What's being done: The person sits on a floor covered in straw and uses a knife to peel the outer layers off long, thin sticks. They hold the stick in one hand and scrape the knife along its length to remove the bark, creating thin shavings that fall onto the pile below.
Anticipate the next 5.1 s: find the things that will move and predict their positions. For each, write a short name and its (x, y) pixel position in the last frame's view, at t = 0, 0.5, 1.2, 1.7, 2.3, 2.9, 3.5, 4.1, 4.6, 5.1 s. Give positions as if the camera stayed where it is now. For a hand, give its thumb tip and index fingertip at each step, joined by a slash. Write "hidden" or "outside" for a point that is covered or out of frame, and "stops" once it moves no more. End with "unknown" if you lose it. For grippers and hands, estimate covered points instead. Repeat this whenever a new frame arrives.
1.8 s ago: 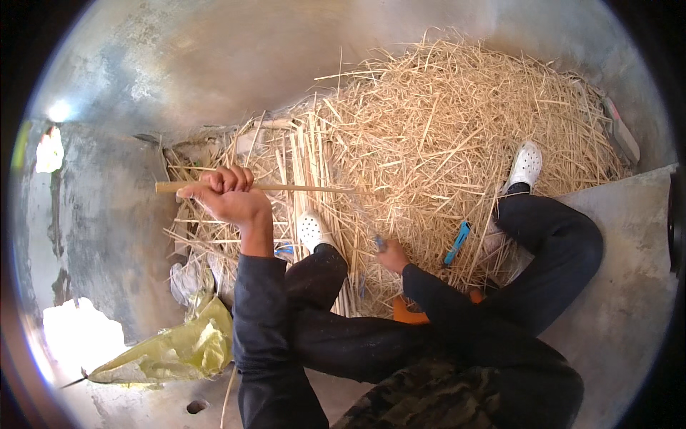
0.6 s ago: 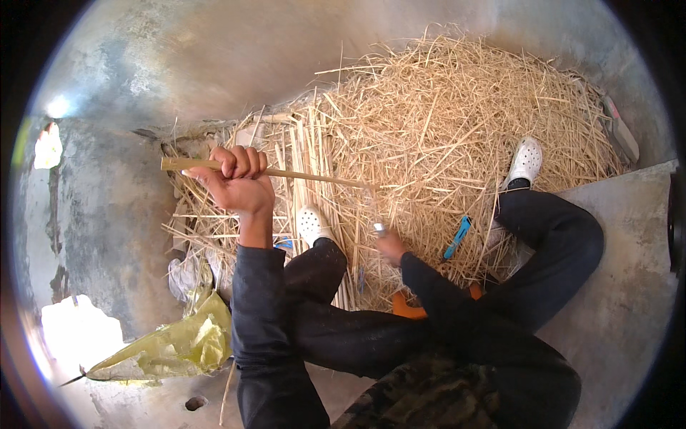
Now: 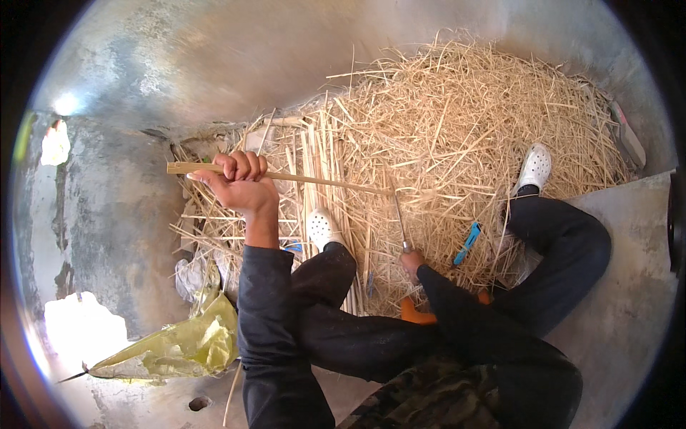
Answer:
long thin bamboo stick: (298, 178) (290, 189) (297, 179) (290, 222) (283, 216) (278, 221) (279, 218) (233, 240) (219, 219) (264, 189)
machete with curved handle: (403, 227) (314, 205) (401, 225) (395, 228) (393, 170) (406, 218) (420, 235) (443, 229) (490, 136) (492, 154)
left hand: (189, 176)/(229, 173) (189, 178)/(222, 174) (192, 162)/(226, 163) (175, 234)/(218, 222) (209, 213)/(246, 204) (188, 220)/(228, 207) (188, 210)/(238, 197) (117, 322)/(138, 306) (140, 357)/(156, 328) (143, 337)/(162, 315)
right hand: (398, 252)/(399, 258) (344, 258)/(349, 257) (400, 252)/(403, 258) (399, 251)/(402, 257) (395, 227)/(398, 225) (414, 250)/(417, 254) (431, 254)/(433, 257) (462, 273)/(465, 275) (488, 161)/(497, 158) (458, 253)/(451, 236)

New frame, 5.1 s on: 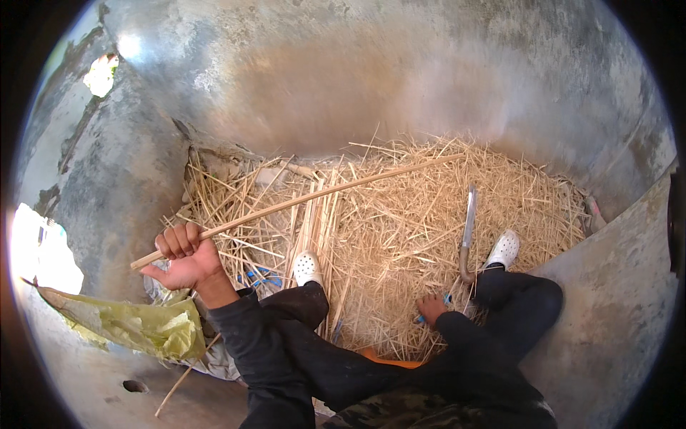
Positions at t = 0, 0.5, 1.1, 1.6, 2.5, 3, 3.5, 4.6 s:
long thin bamboo stick: (305, 197) (302, 187) (328, 255) (471, 251) (461, 262) (458, 264) (319, 270) (410, 305)
blue utility knife: (434, 309) (425, 311) (460, 323) (509, 277) (496, 270) (567, 265) (476, 316) (450, 297)
left hand: (137, 269)/(169, 258) (153, 264)/(184, 251) (166, 349)/(211, 326) (245, 332)/(279, 314) (373, 372)/(375, 372) (249, 312)/(241, 301) (402, 266)/(399, 245) (399, 342)/(413, 329)
right hand: (427, 318)/(423, 303) (434, 310)/(434, 304) (432, 300)/(431, 302) (482, 234)/(467, 245) (472, 243)/(454, 256) (553, 225)/(534, 235) (462, 270)/(444, 282) (420, 287)/(422, 292)

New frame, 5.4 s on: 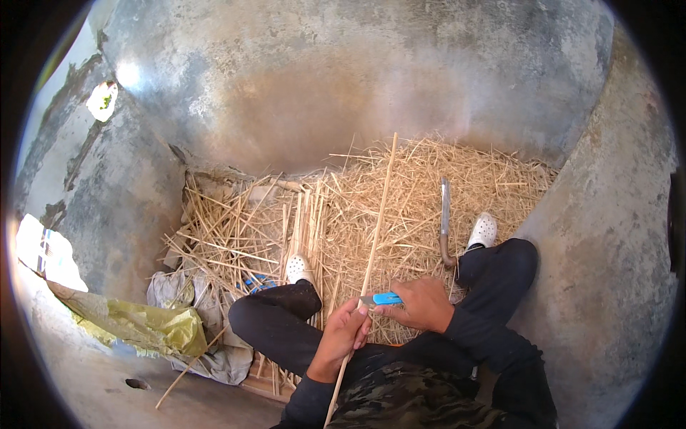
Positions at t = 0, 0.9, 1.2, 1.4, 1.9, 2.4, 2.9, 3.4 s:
long thin bamboo stick: (367, 281) (369, 287) (368, 285) (366, 288) (373, 295) (375, 288) (379, 287) (364, 286)
blue utility knife: (386, 299) (391, 277) (395, 266) (395, 254) (406, 215) (404, 233) (420, 178) (383, 303)
left hand: (366, 307)/(374, 296) (372, 319)/(375, 305) (370, 323)/(372, 307) (363, 327)/(360, 307) (363, 337)/(364, 318) (365, 339)/(365, 322) (368, 346)/(370, 329) (360, 331)/(362, 311)
right hand: (382, 308)/(398, 297) (380, 288)/(406, 280) (384, 277)/(400, 268) (382, 271)/(401, 263) (386, 237)/(412, 235) (393, 242)/(415, 240) (414, 175)/(436, 178) (376, 303)/(403, 292)

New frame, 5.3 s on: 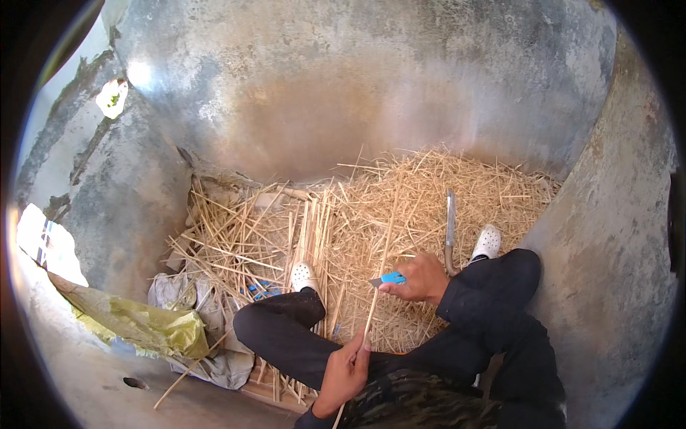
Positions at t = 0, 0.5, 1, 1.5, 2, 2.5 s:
long thin bamboo stick: (377, 290) (380, 291) (369, 296) (391, 290) (365, 282) (372, 283)
blue utility knife: (392, 279) (408, 248) (384, 282) (429, 215) (449, 205) (382, 295)
right hand: (391, 259)/(415, 256) (388, 274)/(410, 270) (380, 279)/(405, 274) (417, 223)/(440, 225) (442, 203)/(451, 216) (377, 288)/(405, 278)

